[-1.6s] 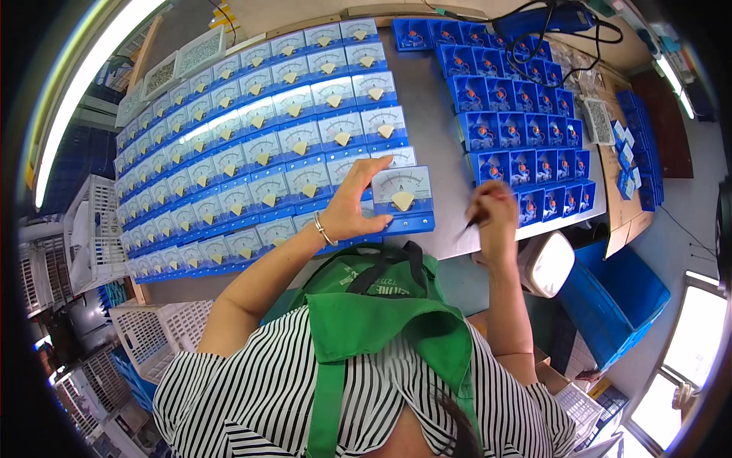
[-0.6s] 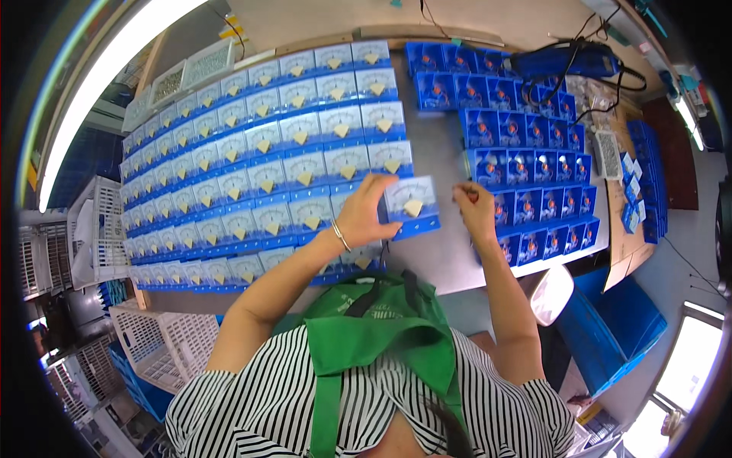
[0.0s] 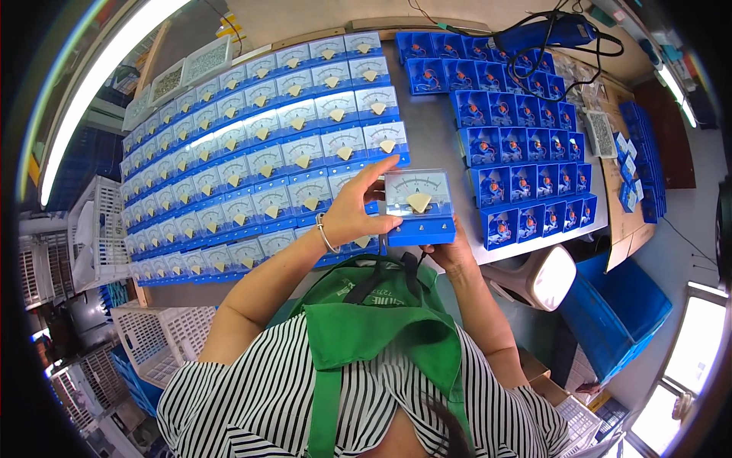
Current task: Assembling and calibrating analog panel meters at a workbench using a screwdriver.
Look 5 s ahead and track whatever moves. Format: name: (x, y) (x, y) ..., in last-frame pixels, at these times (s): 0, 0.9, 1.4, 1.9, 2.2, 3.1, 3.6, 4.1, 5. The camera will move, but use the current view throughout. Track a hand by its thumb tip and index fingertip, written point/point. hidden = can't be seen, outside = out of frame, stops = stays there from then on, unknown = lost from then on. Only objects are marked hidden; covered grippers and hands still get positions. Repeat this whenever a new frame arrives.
red-handled screwdriver: hidden hidden (471, 203) (443, 238) (433, 229) (459, 217) (455, 216) (477, 224) hidden
blue analog panel meter: (419, 207) (405, 193) (403, 204) (401, 208) (398, 202) (399, 208) (397, 209) (404, 209) (439, 110)
left hand: (397, 225)/(396, 159) (392, 219)/(389, 154) (387, 221)/(389, 156) (384, 226)/(388, 158) (383, 226)/(386, 157) (382, 230)/(380, 161) (380, 233)/(378, 164) (384, 233)/(387, 166) (381, 172)/(384, 136)
right hand: (425, 216)/(425, 214) (427, 209)/(420, 211) (464, 205)/(474, 178) (430, 245)/(419, 215) (420, 239)/(421, 211) (446, 220)/(455, 200) (445, 219)/(452, 201) (491, 202)/(485, 194) (427, 125)/(432, 123)

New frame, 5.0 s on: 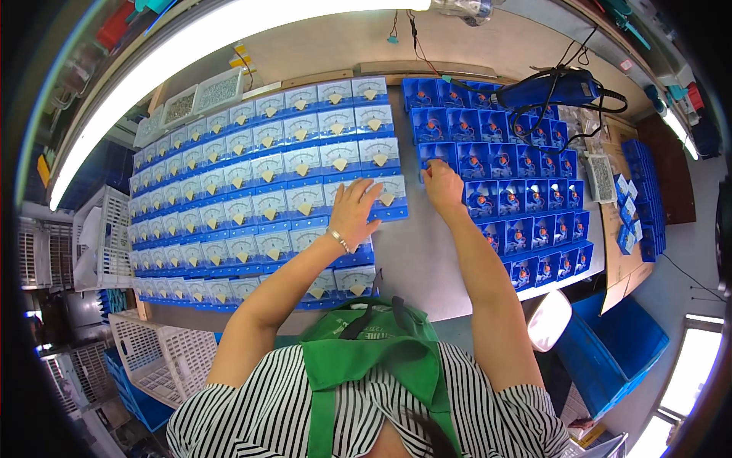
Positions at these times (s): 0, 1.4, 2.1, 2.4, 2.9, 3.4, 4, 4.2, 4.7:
red-handled screwdriver: hidden hidden hidden hidden (452, 283) (444, 275) (419, 297) (437, 281) (437, 290)
blue analog panel meter: (388, 197) (406, 271) (405, 265) (407, 269) (397, 267) (395, 266) (391, 271) (390, 276) (386, 275)
left hand: (377, 221)/(382, 187) (397, 283)/(403, 213) (395, 280)/(399, 212) (396, 286)/(400, 216) (389, 279)/(397, 217) (389, 279)/(396, 216) (384, 284)/(392, 223) (386, 287)/(393, 225) (381, 288)/(386, 225)
right hand: (425, 174)/(430, 171) (414, 276)/(413, 263) (420, 279)/(410, 268) (420, 280)/(413, 277) (443, 285)/(456, 265) (430, 274)/(450, 257) (400, 297)/(422, 281) (411, 278)/(442, 271) (422, 291)/(433, 277)

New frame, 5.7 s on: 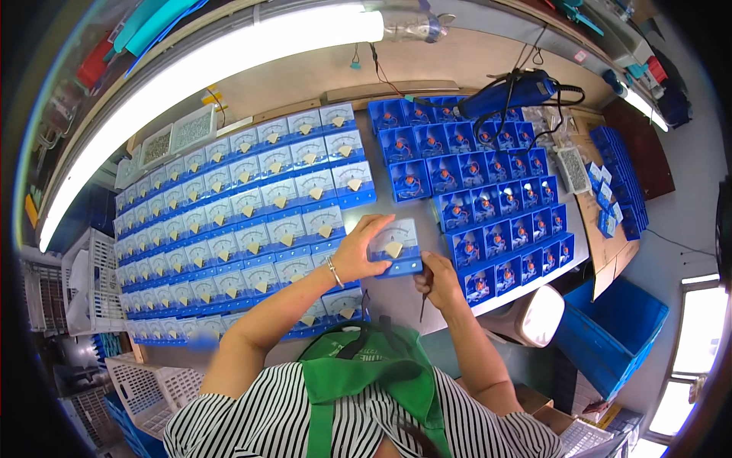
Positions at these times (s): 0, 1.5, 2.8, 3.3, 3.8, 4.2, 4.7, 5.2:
red-handled screwdriver: (426, 293) hidden (430, 290) (409, 314) (411, 285) (406, 294) (420, 294) (448, 290)
blue analog panel meter: (395, 247) (421, 217) stops
blue analog panel meter: (353, 183) (384, 289) hidden (375, 286) (373, 280) (371, 283) (375, 287) (425, 275)
left hand: (388, 266)/(393, 218) (379, 305)/(374, 229) unknown
right hand: (421, 253)/(419, 259) (399, 290)/(394, 277) (424, 291)/(435, 271) (394, 323)/(390, 301) (393, 284)/(414, 272) (394, 305)/(401, 283) (412, 297)/(422, 279) (432, 285)/(434, 288)

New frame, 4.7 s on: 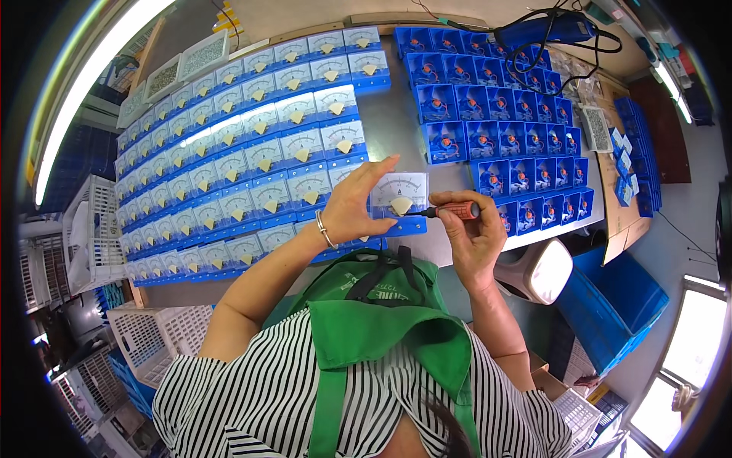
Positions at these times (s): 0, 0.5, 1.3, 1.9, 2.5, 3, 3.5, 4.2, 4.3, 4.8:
red-handled screwdriver: (451, 211) (470, 219) (450, 201) (464, 213) (430, 242) (443, 214) (445, 220) (453, 242) hidden hidden
blue analog panel meter: (399, 203) (448, 203) (457, 179) stops
blue analog panel meter: (368, 70) (368, 70) (384, 82) (398, 211) (398, 217) (394, 205) (389, 207) (403, 215) (411, 215) (410, 211)
left hand: (391, 222)/(396, 157) (408, 206)/(416, 156) (372, 100)/(372, 65) (389, 231)/(396, 163) (389, 237)/(399, 169) (389, 231)/(396, 162) (384, 230)/(387, 161) (390, 237)/(392, 157) (396, 239)/(397, 155) (398, 234)/(396, 154)
right hand: (441, 213)/(453, 193) (455, 212)/(456, 217) (441, 202)/(443, 183) (458, 216)/(468, 189) (423, 255)/(416, 224) (416, 217)/(442, 199) (430, 223)/(442, 205) (449, 225)/(441, 219) (424, 234)/(416, 227) (415, 233)/(415, 226)

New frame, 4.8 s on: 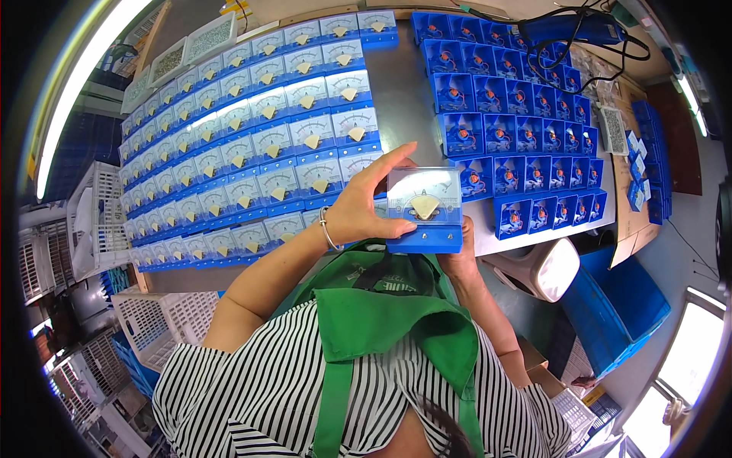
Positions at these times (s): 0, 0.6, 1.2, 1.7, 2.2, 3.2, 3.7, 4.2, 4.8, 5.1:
red-handled screwdriver: hidden hidden hidden hidden (452, 256) (464, 217) (470, 199) (452, 203) (429, 208) (418, 211)
blue analog panel meter: (424, 210) (426, 217) (423, 219) (423, 213) (429, 218) (475, 230) (478, 226) stops
blue analog panel meter: (377, 27) (377, 27) (377, 27) (377, 27) (377, 27) (383, 28) (411, 59) (371, 211) (348, 212) (331, 200)
left hand: (411, 231)/(412, 147) (412, 240)/(414, 156) (409, 241)/(413, 157) (409, 235)/(411, 152) (415, 240)/(431, 178) (373, 54)/(374, 24) (397, 77)/(400, 38) (356, 230)/(362, 149) (339, 235)/(343, 152) (336, 222)/(336, 144)
right hand: (427, 228)/(427, 221) (430, 233)/(429, 231) (429, 234)/(425, 231) (430, 230)/(426, 228) (462, 218)/(455, 220) (473, 226)/(478, 218) (454, 192)/(454, 182) (385, 216)/(382, 211) (371, 222)/(370, 209) (407, 210)/(408, 193)

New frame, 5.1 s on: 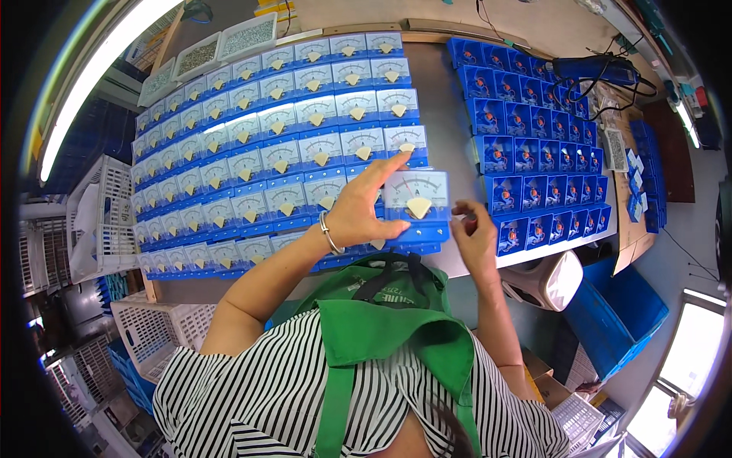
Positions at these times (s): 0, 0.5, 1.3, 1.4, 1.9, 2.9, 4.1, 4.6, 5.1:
red-handled screwdriver: (467, 222) (487, 232) (469, 232) (467, 232) (474, 237) (472, 197) hidden (474, 385) hidden
blue analog panel meter: (416, 207) (436, 230) (431, 221) (427, 220) (426, 225) (460, 145) (440, 75) hidden hidden
left hand: (404, 230)/(408, 155) (410, 238)/(420, 168) (406, 237)/(417, 168) (405, 235)/(415, 167) (402, 237)/(412, 169) (418, 202)/(410, 147) (390, 256)/(410, 232) (337, 335)/(351, 328) (339, 337)/(357, 337)
right hand: (457, 222)/(458, 206) (480, 231)/(488, 212) (439, 229)/(466, 217) (440, 229)/(466, 215) (462, 236)/(469, 224) (464, 164)/(462, 170) (411, 308)/(412, 302) (462, 397)/(456, 389) (457, 406)/(457, 398)

